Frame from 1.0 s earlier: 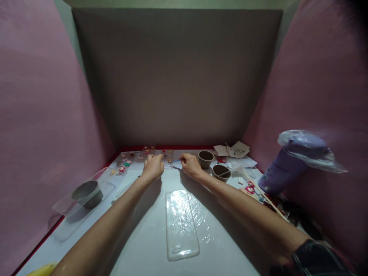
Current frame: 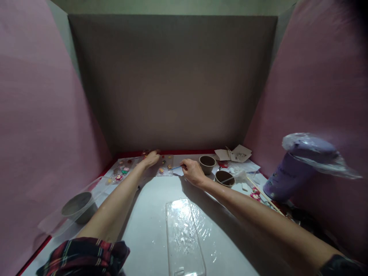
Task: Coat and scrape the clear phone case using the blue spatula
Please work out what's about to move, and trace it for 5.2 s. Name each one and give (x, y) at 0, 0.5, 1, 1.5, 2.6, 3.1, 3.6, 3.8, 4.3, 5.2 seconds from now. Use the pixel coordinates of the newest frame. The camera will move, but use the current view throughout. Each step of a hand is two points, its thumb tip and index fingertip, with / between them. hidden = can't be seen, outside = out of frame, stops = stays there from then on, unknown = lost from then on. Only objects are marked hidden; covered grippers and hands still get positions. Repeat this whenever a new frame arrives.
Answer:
blue plastic spatula: (178, 166) (178, 167) (177, 168) (176, 167) (176, 167) (175, 166) (174, 166) (175, 165) (173, 163) (169, 165)
left hand: (165, 155)/(163, 152) (157, 152)/(160, 152) (147, 167)/(149, 158) (152, 199)/(155, 184) (144, 189)/(154, 183) (140, 189)/(150, 183) (140, 190)/(153, 183) (140, 190)/(153, 183) (140, 190)/(152, 183) (142, 191)/(152, 186)
right hand: (184, 167)/(179, 167) (184, 165)/(180, 166) (183, 167)/(178, 168) (181, 165)/(177, 167) (181, 166)/(177, 167) (181, 164)/(176, 166) (180, 164)/(175, 165) (180, 164)/(176, 164) (177, 162)/(173, 163) (172, 165)/(172, 168)

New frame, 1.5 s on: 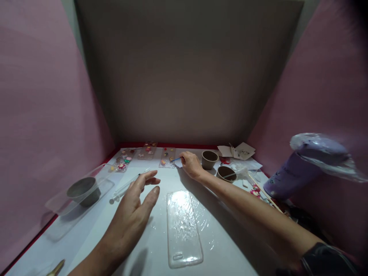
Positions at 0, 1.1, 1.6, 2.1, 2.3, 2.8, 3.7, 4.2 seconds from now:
left hand: (156, 187)/(158, 173) (147, 178)/(157, 172) (143, 177)/(154, 172) (143, 178)/(157, 172) (143, 178)/(157, 171) (143, 178)/(156, 172) (145, 179)/(155, 174) (145, 180)/(156, 176)
right hand: (183, 158)/(179, 159) (183, 158)/(179, 160) (183, 157)/(178, 158) (182, 156)/(177, 157) (182, 156)/(178, 156) (179, 155)/(175, 155) (174, 157)/(174, 160) (176, 156)/(175, 159)

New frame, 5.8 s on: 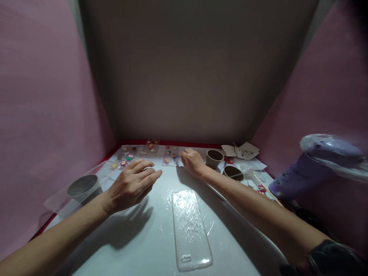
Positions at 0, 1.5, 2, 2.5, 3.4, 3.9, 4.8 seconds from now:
blue plastic spatula: (179, 156) (133, 221) (80, 251) (79, 247) (78, 251) (106, 244) (236, 170)
left hand: (152, 180)/(164, 175) (124, 149)/(130, 138) (97, 135)/(104, 124) (92, 133)/(97, 121) outside outside/(7, 257) (39, 249)/(39, 241)
right hand: (184, 157)/(182, 160) (128, 230)/(124, 235) (79, 268)/(54, 270) (71, 259)/(55, 264) (72, 267)/(56, 274) (104, 251)/(92, 266) (231, 175)/(230, 177)

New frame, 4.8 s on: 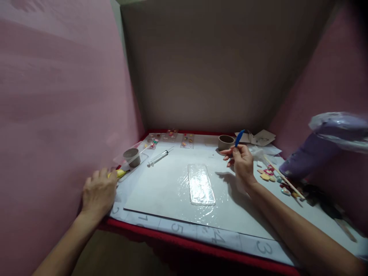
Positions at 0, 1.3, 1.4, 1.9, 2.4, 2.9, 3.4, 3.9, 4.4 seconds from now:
blue plastic spatula: (237, 143) (224, 154) (224, 154) (223, 154) (222, 154) (221, 154) (220, 154) (219, 154) (228, 149)
clear flat plastic cover: (129, 154) (129, 154) (129, 154) (129, 154) (129, 154) (133, 151) (134, 149) (134, 134) (196, 129)
yellow banana-shaped lighter: (114, 176) (111, 183) stops
left hand: (117, 177)/(115, 176) (134, 175)/(139, 172) (136, 175)/(140, 171) (133, 174)/(137, 171) (140, 170)/(139, 173) (128, 166)/(126, 165) (124, 160)/(124, 164) (119, 143)/(121, 145) (184, 129)/(187, 126)
right hand: (232, 146)/(232, 149) (224, 158)/(222, 159) (224, 158)/(222, 159) (224, 158)/(222, 160) (224, 158)/(222, 160) (223, 158)/(222, 159) (223, 159)/(221, 160) (223, 159)/(220, 159) (231, 154)/(228, 155)

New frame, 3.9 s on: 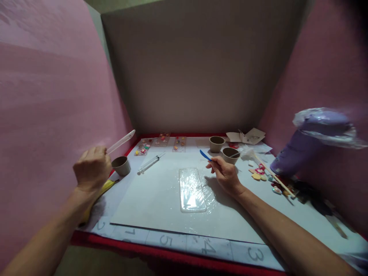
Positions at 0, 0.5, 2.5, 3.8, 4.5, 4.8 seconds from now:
blue plastic spatula: (208, 158) (216, 153) stops
brown paper cup: (121, 166) (121, 166) (121, 165) (134, 154) (172, 159) (180, 159)
clear flat plastic cover: (119, 143) (184, 133) (199, 141) stops
left hand: (103, 154)/(106, 155) (173, 134)/(176, 131) (125, 166)/(115, 152) (138, 151)/(122, 140) (176, 171)/(164, 139) (182, 169)/(174, 139)
right hand: (211, 163)/(209, 163) (218, 157)/(216, 158) stops

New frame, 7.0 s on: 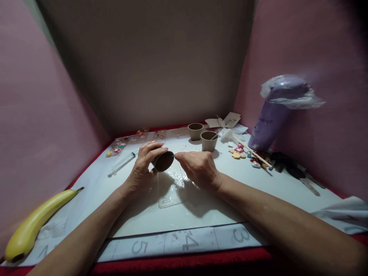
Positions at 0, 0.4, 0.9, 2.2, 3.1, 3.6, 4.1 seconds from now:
blue plastic spatula: (174, 155) (174, 155) (173, 158) (173, 160) stops
right hand: (180, 158)/(176, 159) (181, 158)/(175, 159) (179, 160)/(175, 161) (180, 162)/(177, 164) (179, 163)/(177, 165) (180, 163)/(179, 166) (182, 161)/(180, 164)

